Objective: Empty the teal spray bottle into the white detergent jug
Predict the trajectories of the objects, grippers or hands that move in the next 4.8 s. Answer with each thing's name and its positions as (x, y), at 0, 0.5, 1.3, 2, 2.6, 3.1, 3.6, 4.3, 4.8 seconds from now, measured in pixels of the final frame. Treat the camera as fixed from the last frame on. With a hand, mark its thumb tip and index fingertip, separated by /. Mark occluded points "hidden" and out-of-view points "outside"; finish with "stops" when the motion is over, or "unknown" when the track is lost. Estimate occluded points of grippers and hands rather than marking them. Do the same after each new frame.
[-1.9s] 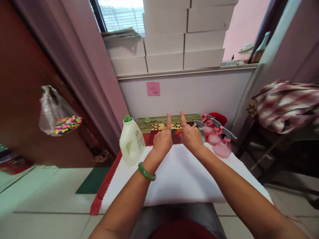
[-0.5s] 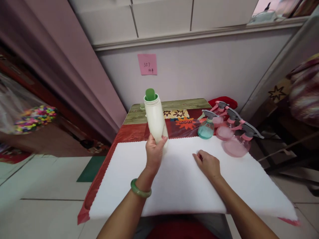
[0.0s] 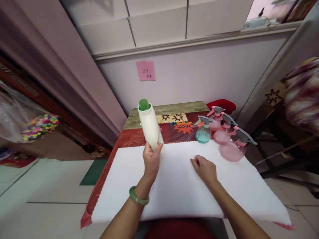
white detergent jug: (151, 127) (140, 131) (137, 134) (143, 129) stops
teal spray bottle: (203, 134) (203, 134) (203, 134) (201, 133) (199, 169) (177, 168) (176, 155) (178, 152) (185, 154)
grey and pale green spray head: (205, 120) (205, 120) (205, 120) (203, 120) (198, 125) (170, 127) (164, 124) (157, 112) (109, 97)
left hand: (162, 143)/(157, 140) (160, 152)/(157, 149) (174, 148)/(172, 146) (178, 168)/(174, 155) (179, 141)/(187, 138) (177, 139)/(178, 135) (165, 133)/(170, 126) (160, 122)/(166, 116) (115, 108)/(122, 107)
right hand: (192, 160)/(197, 165) (192, 160)/(197, 166) (194, 157)/(196, 157) (194, 133)/(210, 128) (221, 169)/(184, 151) (189, 176)/(167, 152) (164, 170)/(180, 136) (189, 159)/(174, 148) (185, 169)/(186, 146)

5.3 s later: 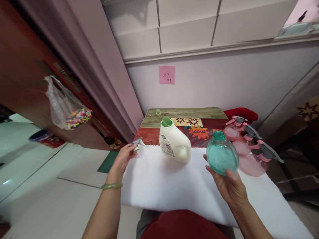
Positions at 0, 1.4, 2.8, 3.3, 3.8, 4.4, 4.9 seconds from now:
teal spray bottle: (222, 154) (207, 137) (201, 136) (197, 132) (196, 133) (194, 129) (194, 125)
grey and pale green spray head: (138, 143) (141, 150) stops
left hand: (138, 144)/(136, 145) (179, 159)/(172, 122) unknown
right hand: (225, 166)/(222, 149) (209, 143)/(209, 133) (202, 143)/(207, 127) (197, 138)/(203, 123) (196, 139)/(202, 125) (192, 135)/(200, 120) (191, 133)/(199, 116)

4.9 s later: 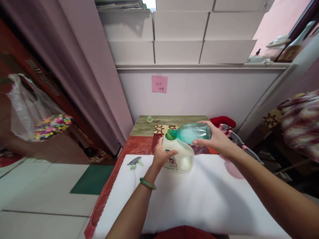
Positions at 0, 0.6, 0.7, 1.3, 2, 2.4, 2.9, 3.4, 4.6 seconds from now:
teal spray bottle: (193, 133) (193, 132) (193, 132) (192, 131) (191, 130) (190, 129) (190, 127) (183, 120) (176, 119)
right hand: (192, 141)/(196, 124) (192, 141)/(196, 121) (192, 141)/(196, 121) (191, 140)/(195, 120) (190, 139)/(195, 117) (189, 138)/(196, 118) (188, 135)/(193, 112) (177, 128)/(183, 104) (170, 128)/(174, 103)

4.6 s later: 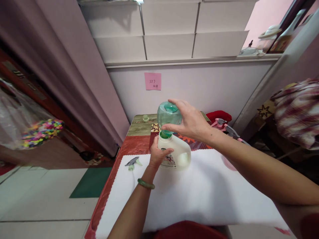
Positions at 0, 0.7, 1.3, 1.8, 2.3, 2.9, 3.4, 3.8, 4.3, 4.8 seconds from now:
teal spray bottle: (169, 117) (174, 118) (187, 121) (189, 122) (204, 145) (221, 169) (203, 177) (193, 190) (195, 204) (194, 208)
grey and pale green spray head: (133, 162) (133, 162) (133, 162) (133, 162) (133, 162) (133, 164) (104, 161) (128, 163) (130, 176) (126, 179)
left hand: (173, 148)/(163, 136) (173, 149)/(163, 136) (173, 150)/(163, 137) (173, 149)/(163, 137) (170, 147)/(158, 134) (136, 164)/(130, 170) (108, 166)/(109, 163) (126, 162)/(128, 159) (130, 168)/(135, 173) (127, 169)/(133, 175)
right hand: (163, 127)/(166, 101) (168, 128)/(175, 98) (183, 128)/(191, 106) (186, 128)/(193, 109) unknown

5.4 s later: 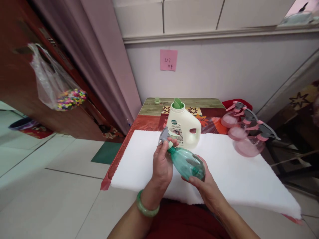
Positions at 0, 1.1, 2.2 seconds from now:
teal spray bottle: (187, 164) (187, 171) (180, 168)
right hand: (189, 176)/(194, 157) (200, 159)/(177, 177) (178, 189)/(185, 160)

